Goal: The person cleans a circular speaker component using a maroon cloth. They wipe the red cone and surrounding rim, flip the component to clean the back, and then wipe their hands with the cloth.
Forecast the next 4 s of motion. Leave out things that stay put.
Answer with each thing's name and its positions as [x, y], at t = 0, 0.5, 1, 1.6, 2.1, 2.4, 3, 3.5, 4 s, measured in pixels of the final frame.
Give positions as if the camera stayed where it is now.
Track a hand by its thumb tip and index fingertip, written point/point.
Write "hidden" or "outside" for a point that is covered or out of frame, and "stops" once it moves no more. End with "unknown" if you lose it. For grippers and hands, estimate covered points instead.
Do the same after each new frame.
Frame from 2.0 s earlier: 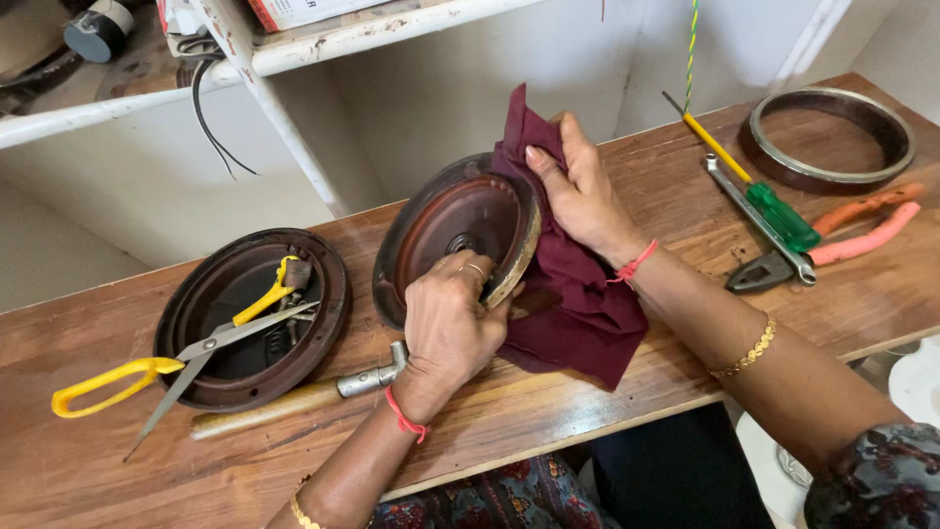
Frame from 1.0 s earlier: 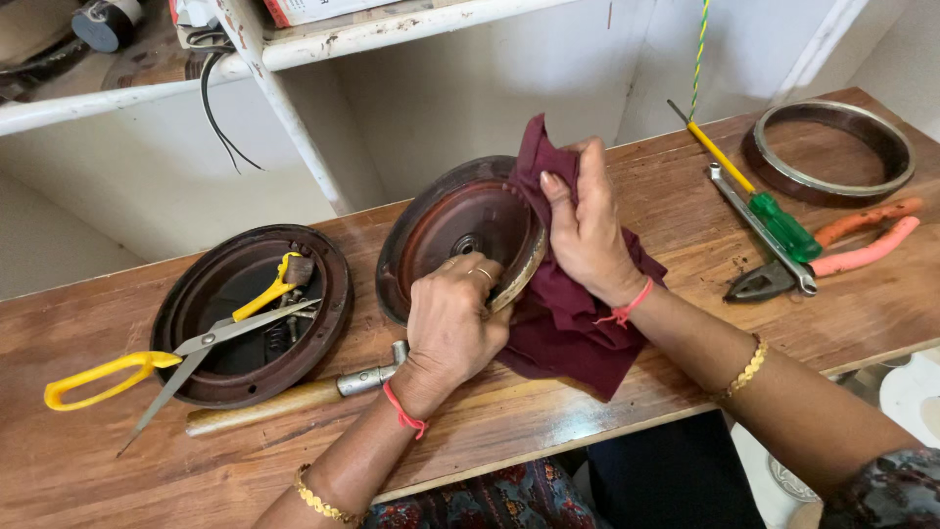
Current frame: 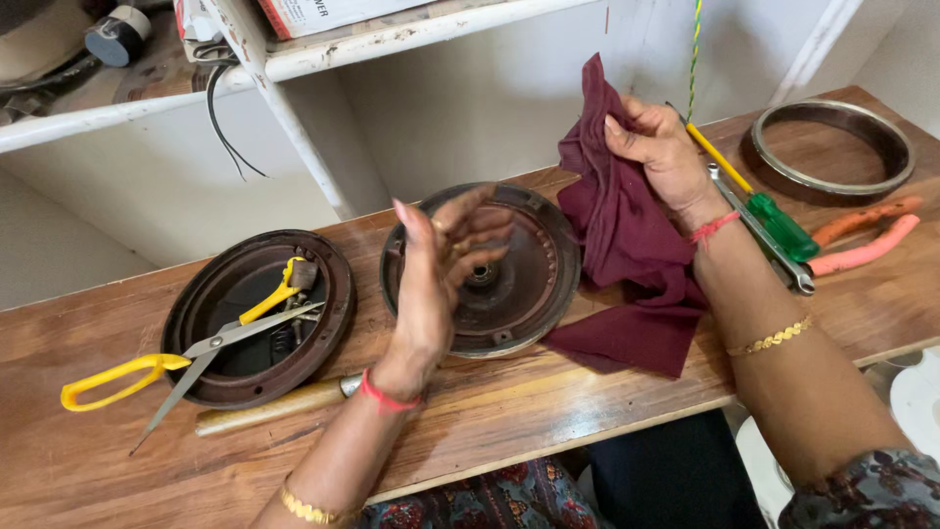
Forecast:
maroon cloth: [629, 235] [633, 230] [604, 285] [602, 268] [628, 251] [630, 252] [614, 274] [595, 254] [589, 257]
left hand: [411, 220]/[495, 197] [412, 209]/[526, 192] [436, 227]/[557, 210] [427, 222]/[540, 212] [426, 240]/[557, 234] [441, 254]/[552, 223] [418, 226]/[552, 222] [384, 216]/[511, 199] [362, 222]/[474, 183]
right hand: [607, 123]/[590, 104] [479, 239]/[473, 213] [541, 158]/[549, 180] [603, 122]/[597, 136] [494, 208]/[515, 229] [505, 177]/[532, 214] [577, 131]/[566, 157] [631, 99]/[639, 128] [592, 125]/[599, 131]

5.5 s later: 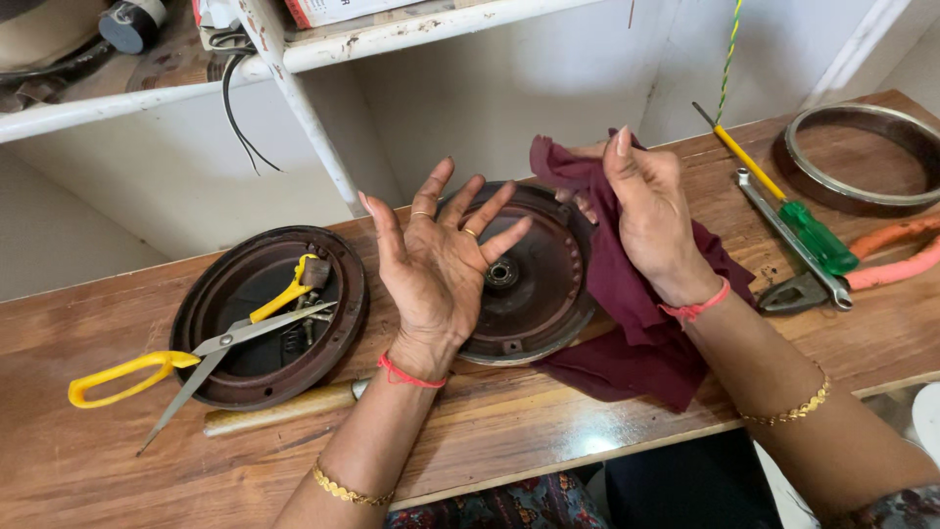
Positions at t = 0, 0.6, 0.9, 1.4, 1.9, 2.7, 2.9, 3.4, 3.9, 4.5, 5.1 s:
maroon cloth: [624, 287] [651, 255] [621, 295] [634, 307] [667, 257] [616, 292] [628, 284] [609, 290] [609, 296] [601, 304] [652, 258]
left hand: [365, 202]/[457, 163] [397, 215]/[455, 161] [443, 232]/[480, 160] [451, 235]/[461, 156] [556, 332]/[484, 161] [584, 272]/[564, 269] [543, 250]/[534, 259] [537, 243]/[529, 211] [525, 227]/[530, 209] [511, 209]/[512, 205] [395, 200]/[462, 157]
right hand: [619, 139]/[567, 162] [526, 227]/[543, 233] [549, 192]/[541, 222] [561, 188]/[552, 160] [535, 204]/[547, 231] [597, 145]/[534, 148] [663, 107]/[565, 142] [569, 224]/[560, 203] [581, 272]/[543, 248] [606, 285]/[549, 266] [569, 223]/[548, 208]

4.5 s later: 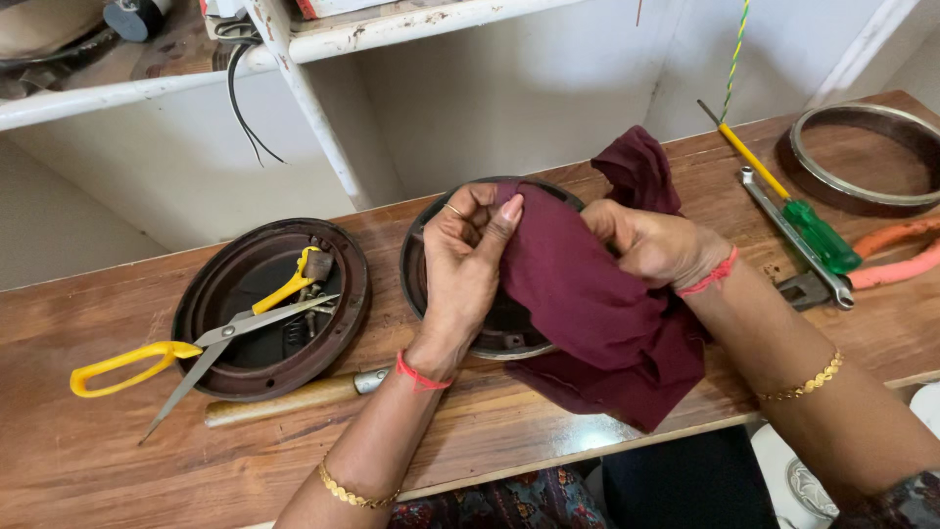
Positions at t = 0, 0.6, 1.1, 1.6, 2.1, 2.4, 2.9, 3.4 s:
maroon cloth: [605, 301] [657, 255] [671, 257] [612, 275] [607, 221] [668, 253] [606, 266] [610, 235]
left hand: [516, 205]/[518, 201] [402, 194]/[468, 153] [391, 191]/[481, 152] [466, 215]/[481, 135] [407, 191]/[455, 137] [538, 279]/[481, 152] [552, 320]/[491, 152] [531, 293]/[476, 145]
right hand: [610, 282]/[553, 263] [574, 219]/[553, 204] [552, 206]/[556, 208] [564, 186]/[542, 195] [629, 152]/[589, 158] [561, 208]/[550, 193] [576, 200]/[563, 211] [610, 169]/[577, 153]

